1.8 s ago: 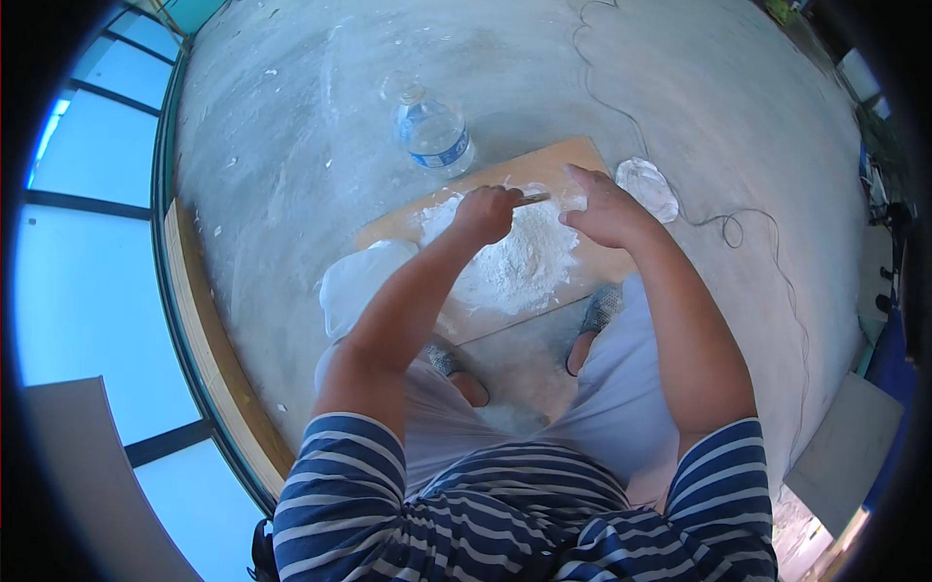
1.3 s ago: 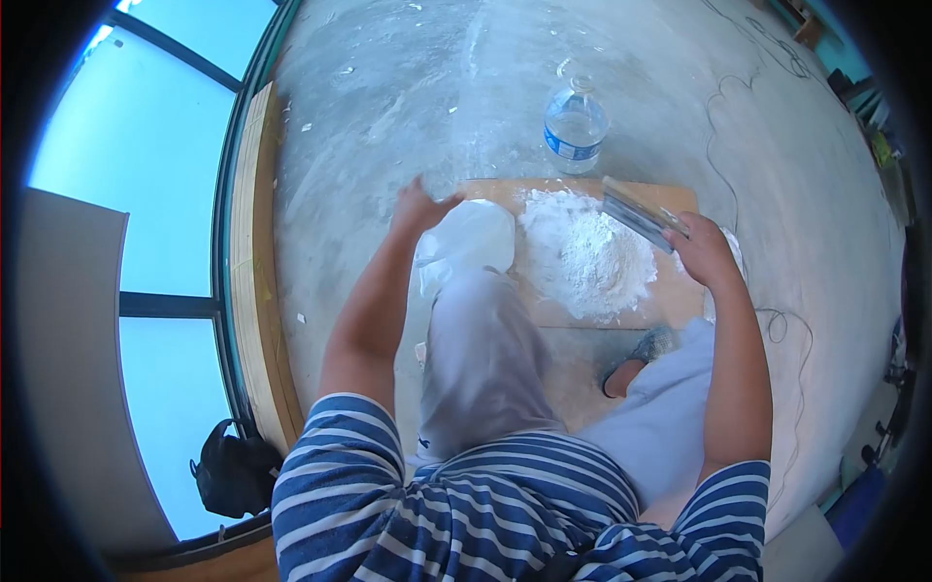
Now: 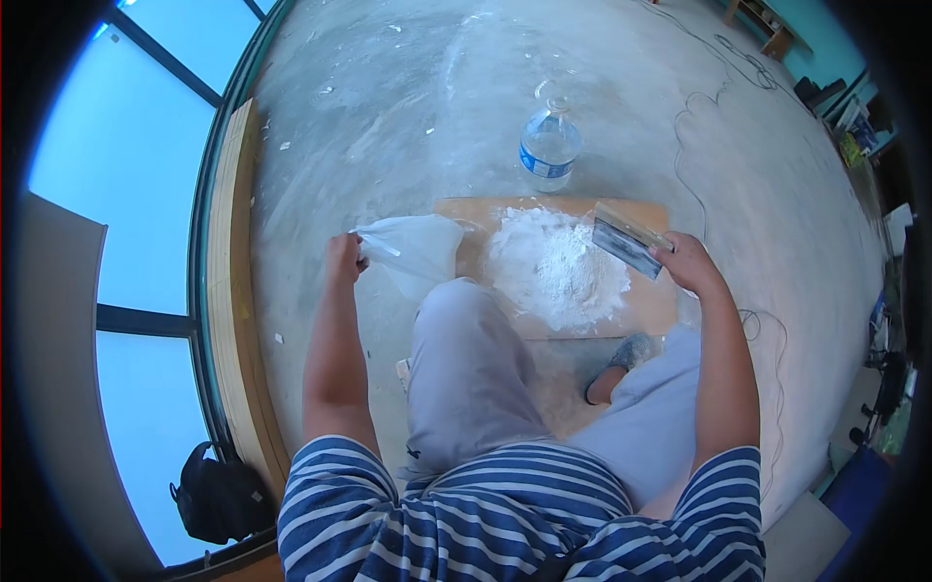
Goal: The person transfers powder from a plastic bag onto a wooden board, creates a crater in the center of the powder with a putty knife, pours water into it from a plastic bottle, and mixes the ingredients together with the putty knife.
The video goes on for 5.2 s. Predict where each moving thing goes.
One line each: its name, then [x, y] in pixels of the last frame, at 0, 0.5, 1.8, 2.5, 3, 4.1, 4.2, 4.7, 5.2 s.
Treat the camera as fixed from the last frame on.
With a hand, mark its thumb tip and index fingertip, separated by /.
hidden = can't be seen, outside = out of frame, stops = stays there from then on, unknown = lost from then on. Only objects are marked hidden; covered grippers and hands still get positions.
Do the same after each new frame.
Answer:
wood-handled putty knife: [628, 240] [614, 251] [597, 252] [571, 249] [578, 250] [589, 261] [593, 254] [597, 263] [606, 270]
white plastic bag of powder: [415, 249] [388, 259] stops
left hand: [356, 235]/[362, 238] [412, 212]/[391, 190] [579, 255]/[580, 249] [564, 248]/[559, 244] [570, 262]/[563, 261] [573, 251]/[572, 254] [578, 247]/[575, 249] [593, 280]/[586, 278] [596, 260]/[592, 262]
right hand: [653, 252]/[660, 246] [644, 263]/[649, 252] [677, 252]/[678, 227] stops

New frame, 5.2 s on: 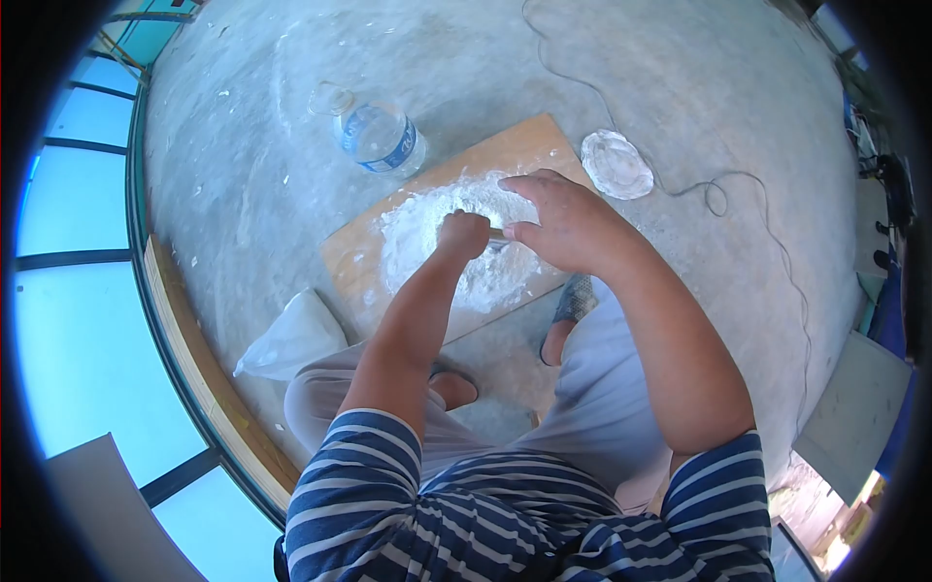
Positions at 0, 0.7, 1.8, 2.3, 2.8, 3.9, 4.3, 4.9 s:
wood-handled putty knife: [497, 236] [442, 236] [485, 235] [498, 225] [451, 221] [484, 251] [408, 275] [375, 312]
left hand: [477, 232]/[477, 234] [434, 237]/[429, 233] [463, 237]/[465, 238] [477, 220]/[477, 222] [435, 224]/[431, 223] [463, 264]/[467, 265] [385, 277]/[381, 273] [340, 104]/[338, 110]
right hand: [517, 226]/[515, 182] [513, 228]/[511, 183] [518, 227]/[514, 183] [518, 228]/[515, 183] [516, 226]/[512, 184] [513, 229]/[509, 184] [508, 228]/[505, 185] [484, 235]/[485, 189]

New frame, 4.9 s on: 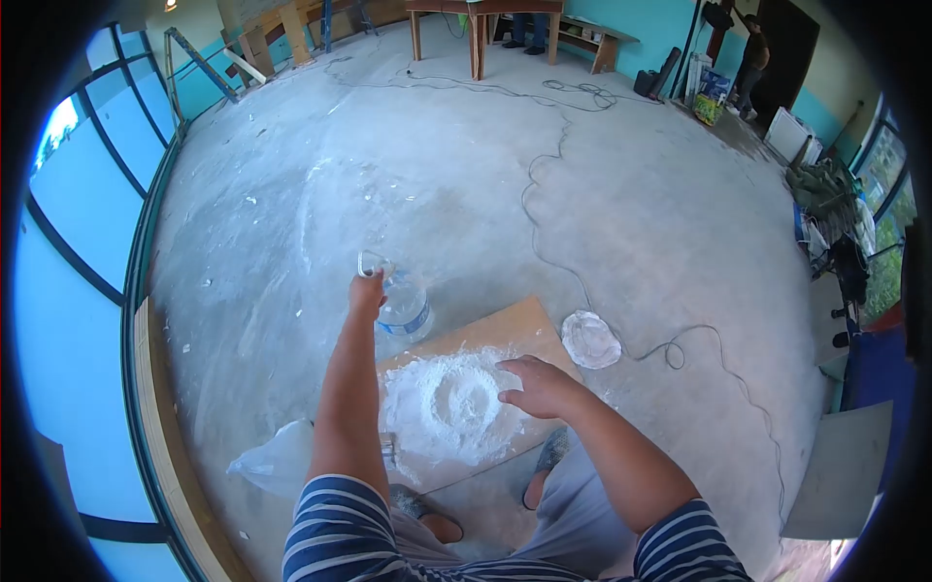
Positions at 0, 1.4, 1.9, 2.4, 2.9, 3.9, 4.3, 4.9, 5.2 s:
clear water bottle with blue label: [400, 306] [489, 532] [410, 493] [421, 465] [402, 479] [393, 473] stops
left hand: [382, 270]/[376, 273] [442, 515]/[448, 514] [381, 442]/[402, 447] [389, 450]/[406, 454] [351, 474]/[360, 480] [339, 481]/[349, 497] [338, 481]/[345, 500] [343, 477]/[342, 501] [335, 476]/[337, 500]
right hand: [503, 398]/[503, 365] [444, 493]/[459, 488] [419, 449]/[437, 452] [393, 465]/[408, 463] [422, 464]/[429, 440] [419, 451]/[434, 425] [419, 455]/[433, 429] [421, 456]/[435, 436] [420, 453]/[433, 440]

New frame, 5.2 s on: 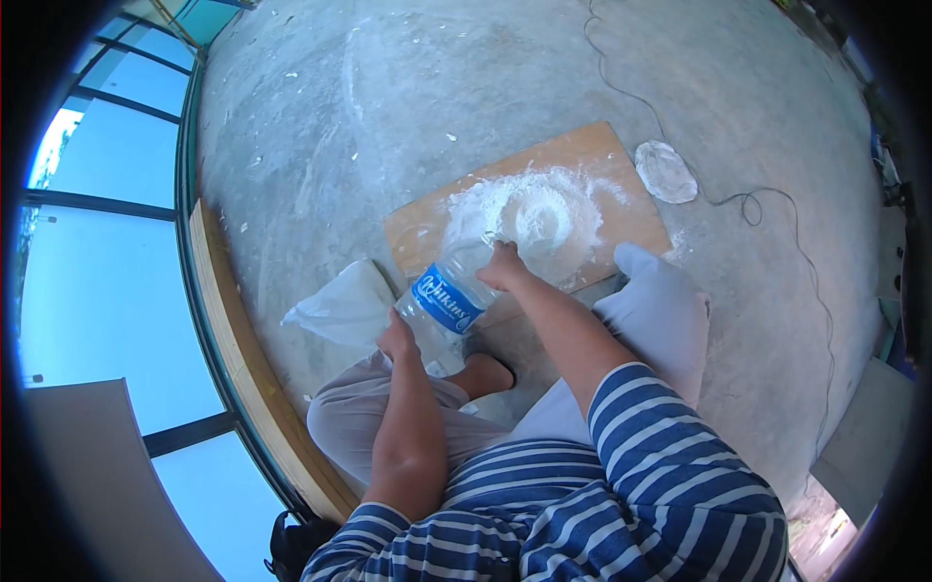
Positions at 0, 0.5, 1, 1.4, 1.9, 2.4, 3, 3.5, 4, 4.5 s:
clear water bottle with blue label: [447, 297] [442, 292] [440, 291] [438, 291] [438, 289] [437, 289] [436, 290] [437, 293] [439, 295] [441, 278]
left hand: [391, 306]/[394, 336] [389, 300]/[377, 332] [384, 299]/[374, 330] [383, 297]/[371, 329] [381, 295]/[369, 326] [379, 293]/[367, 324] [379, 293]/[366, 323] [381, 296]/[367, 328] [382, 295]/[368, 326] [378, 296]/[390, 310]
right hand: [481, 270]/[497, 258] [479, 271]/[494, 260] [476, 270]/[494, 255] [475, 269]/[495, 253] [476, 270]/[497, 252] [475, 273]/[497, 252] [475, 274]/[496, 258] [477, 280]/[492, 270] [481, 281]/[495, 274] [462, 231]/[477, 223]

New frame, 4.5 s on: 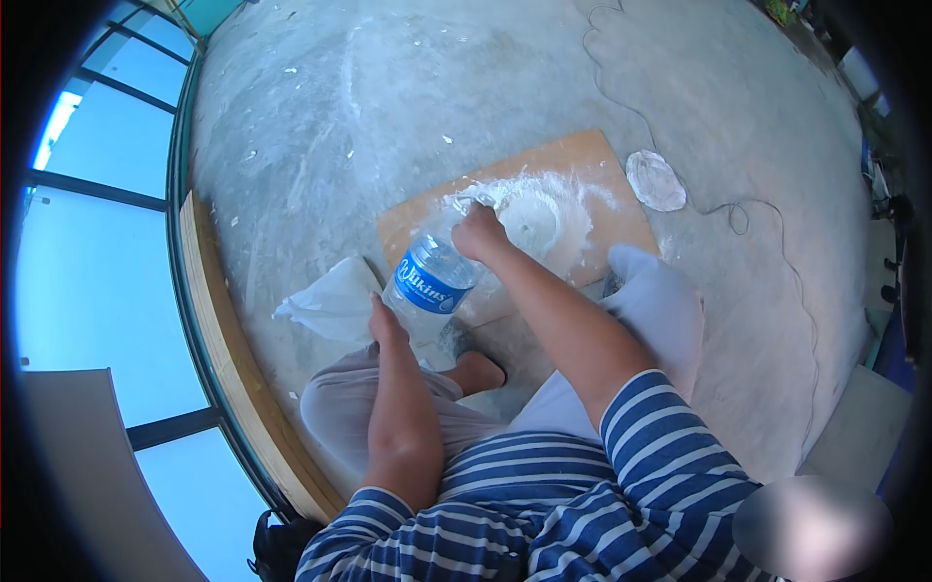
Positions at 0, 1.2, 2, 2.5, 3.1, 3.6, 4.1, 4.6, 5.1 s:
wood-handled putty knife: hidden hidden [421, 400] [405, 384] [302, 322] [392, 231] [395, 247] stops
clear water bottle with blue label: [433, 276] [411, 173] [412, 165] stops
left hand: [371, 291]/[381, 306] [270, 218]/[284, 215] [379, 384]/[373, 390] [445, 397]/[435, 399] [304, 336]/[296, 328] [377, 248]/[379, 240] [383, 270]/[378, 265] stops
right hand: [459, 228]/[473, 221] [378, 185]/[378, 163] [659, 181]/[659, 179] [636, 215]/[644, 206] [546, 193]/[559, 170] [577, 203]/[588, 198] [572, 197]/[584, 187] [565, 190]/[578, 174] [571, 188]/[584, 174]

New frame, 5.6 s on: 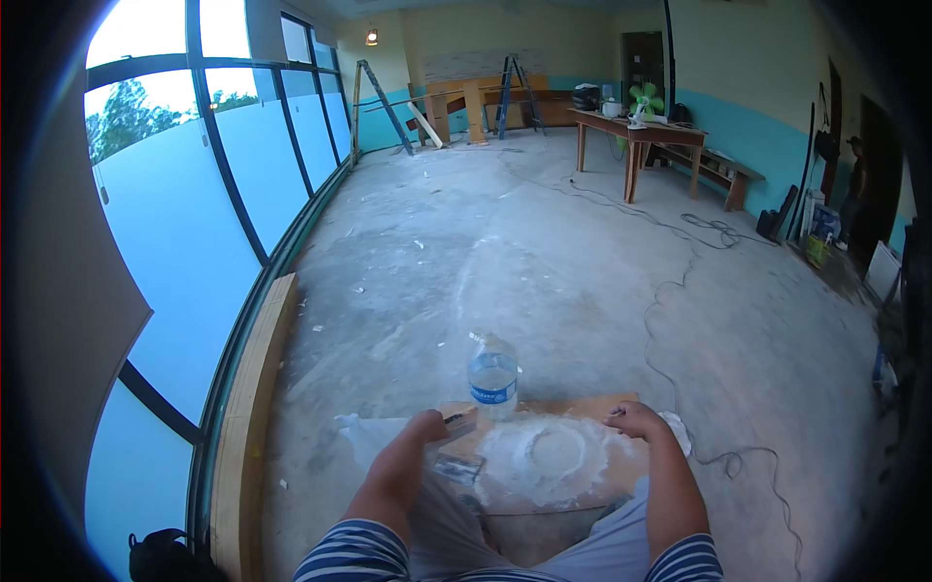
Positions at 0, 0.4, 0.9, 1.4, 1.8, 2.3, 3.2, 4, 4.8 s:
wood-handled putty knife: [459, 423] [457, 423] [458, 423] [459, 423] [458, 423] [458, 423] [458, 423] [456, 413] [495, 426]
left hand: [449, 436]/[438, 430] [449, 435]/[440, 428] [449, 435]/[438, 429] [449, 436]/[440, 430] [449, 435]/[440, 430] [449, 435]/[441, 430] [445, 434]/[441, 429] [444, 427]/[444, 424] [490, 445]/[487, 443]
right hand: [603, 423]/[614, 415] [603, 422]/[615, 416] [603, 423]/[616, 416] [603, 424]/[615, 416] [603, 424]/[615, 417] [603, 423]/[615, 416] [604, 423]/[616, 416] [603, 419]/[615, 412] [589, 402]/[596, 397]

